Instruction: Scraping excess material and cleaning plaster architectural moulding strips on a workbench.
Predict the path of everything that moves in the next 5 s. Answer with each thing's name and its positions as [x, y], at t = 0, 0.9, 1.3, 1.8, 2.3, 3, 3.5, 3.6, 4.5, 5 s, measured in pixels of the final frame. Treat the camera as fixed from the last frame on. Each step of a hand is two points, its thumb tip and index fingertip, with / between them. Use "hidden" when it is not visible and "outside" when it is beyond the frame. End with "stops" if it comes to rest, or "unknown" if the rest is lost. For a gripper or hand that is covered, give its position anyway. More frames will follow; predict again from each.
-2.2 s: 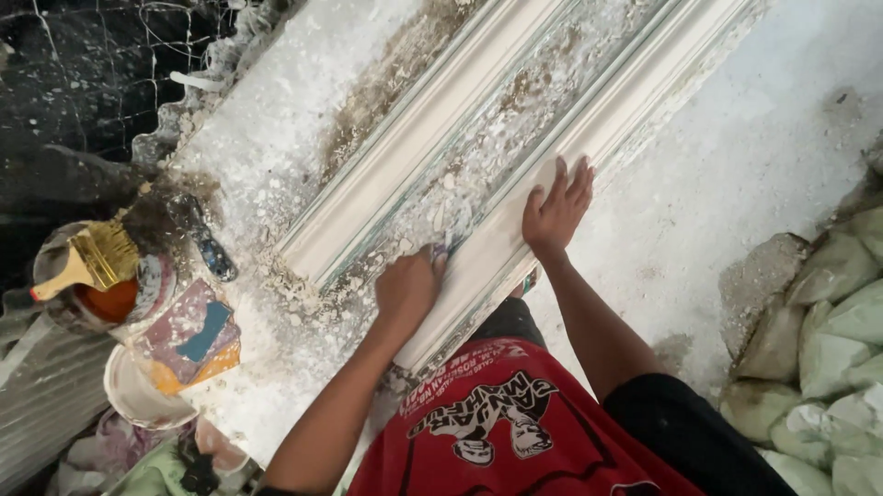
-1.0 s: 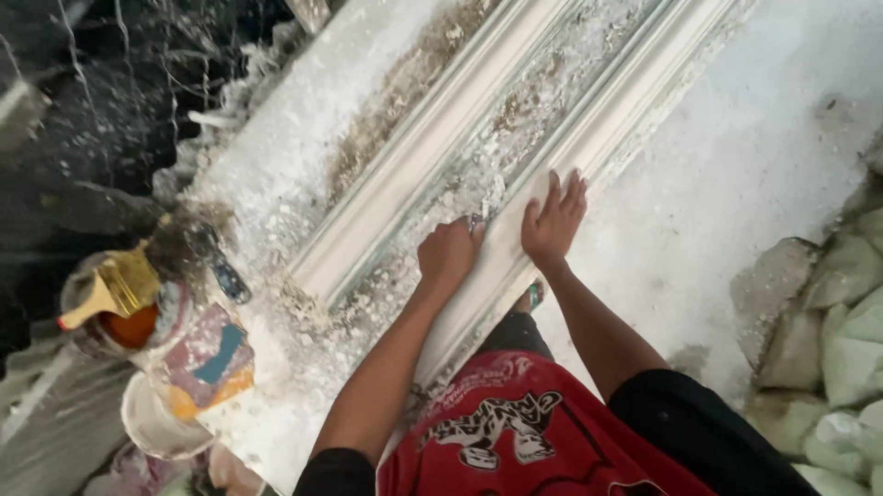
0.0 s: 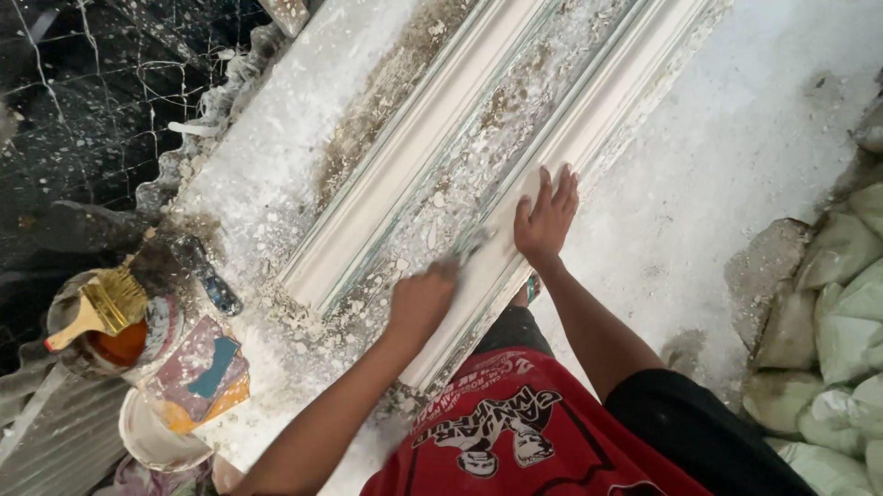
small metal scraper: [466, 248] [485, 228] [481, 225] [531, 187] [571, 164] [480, 233] [546, 173] [525, 192] [571, 165] [599, 145]
left hand: [439, 287]/[447, 271] [461, 254]/[466, 251] [456, 256]/[458, 258] [505, 218]/[507, 220] [535, 201]/[538, 205] [476, 250]/[464, 243] [543, 188]/[530, 181] [527, 206]/[510, 201] [554, 197]/[553, 183] [571, 186]/[581, 168]
right hand: [523, 199]/[542, 168] [532, 201]/[546, 172] [528, 209]/[545, 179] [562, 196]/[581, 161] [662, 76]/[679, 45] [667, 77]/[687, 41] [670, 77]/[686, 43] [671, 78]/[688, 43] [690, 59]/[714, 25] [700, 48]/[725, 17]

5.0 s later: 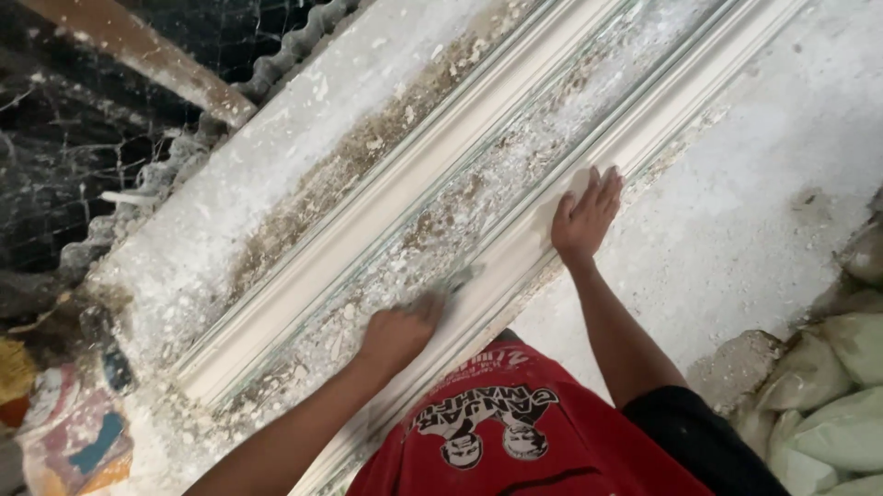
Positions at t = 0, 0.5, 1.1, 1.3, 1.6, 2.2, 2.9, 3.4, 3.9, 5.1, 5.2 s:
small metal scraper: [458, 280] [482, 257] [480, 259] [478, 260] [478, 256] [488, 255] [477, 255] [457, 260] [482, 234] [493, 218] [486, 224]
left hand: [424, 320]/[440, 299] [443, 288]/[459, 274] [441, 294]/[459, 274] [441, 296]/[458, 277] [442, 297]/[459, 278] [451, 287]/[468, 271] [454, 280]/[457, 268] [450, 281]/[446, 267] [475, 246]/[469, 233] [495, 232]/[480, 229] [483, 239]/[468, 238]
right hand: [569, 193]/[594, 167] [567, 197]/[592, 169] [566, 200]/[577, 171] stops

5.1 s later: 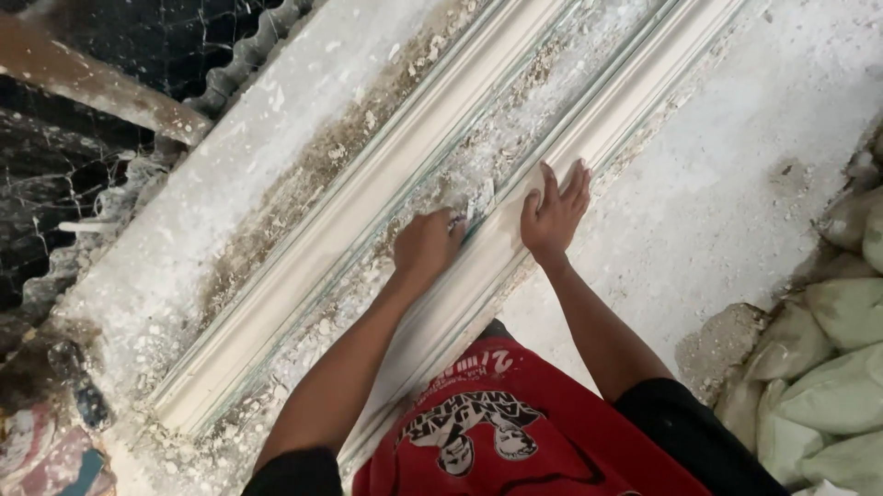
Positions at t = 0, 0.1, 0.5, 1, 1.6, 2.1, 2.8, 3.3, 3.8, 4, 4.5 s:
small metal scraper: [465, 216] [458, 223] [466, 245] [478, 237] [477, 233] [506, 225] [510, 215] [519, 209] [533, 190] [514, 194] [419, 281]
left hand: [467, 231]/[453, 228] [456, 239]/[442, 238] [433, 294]/[445, 266] [455, 267]/[465, 246] [443, 280]/[456, 258] [469, 266]/[482, 248] [483, 253]/[497, 234] [489, 247]/[502, 226] [508, 226]/[516, 215] [495, 222]/[500, 222] [412, 305]/[409, 279]
right hand: [533, 193]/[542, 163] [534, 192]/[543, 162] [531, 194]/[541, 164] [530, 197]/[544, 166] [546, 203]/[575, 166] [602, 142]/[625, 110] stops

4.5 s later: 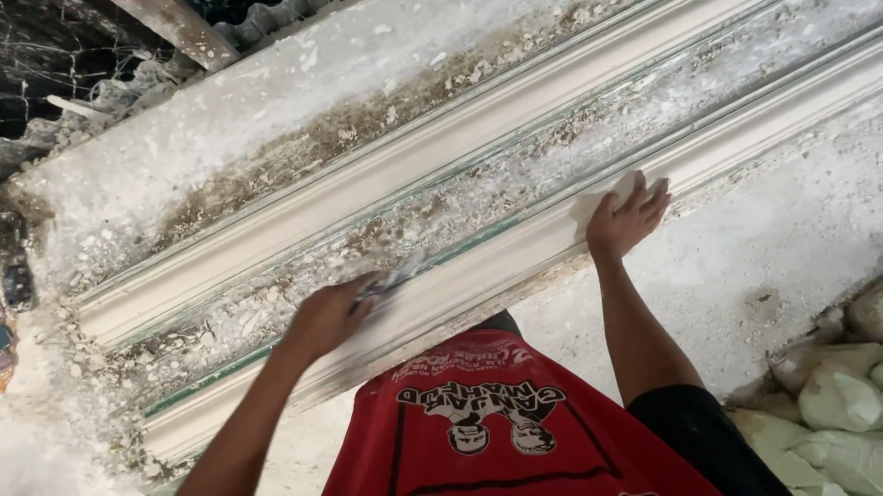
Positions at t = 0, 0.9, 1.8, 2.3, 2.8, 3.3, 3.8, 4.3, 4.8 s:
small metal scraper: [386, 282] [406, 282] [505, 226] [517, 222] [559, 207] [536, 234] [528, 239] [526, 241] [546, 232]
left hand: [371, 304]/[377, 277] [393, 303]/[401, 284] [497, 242]/[483, 239] [511, 238]/[489, 237] [549, 222]/[537, 212] [495, 262]/[520, 245] [484, 265]/[514, 247] [484, 270]/[511, 252] [504, 261]/[531, 243]
right hand: [610, 196]/[639, 173] [613, 198]/[641, 174] [612, 204]/[641, 180] [614, 201]/[642, 178] [614, 202]/[642, 177] [616, 205]/[644, 182] [614, 210]/[643, 186] stops

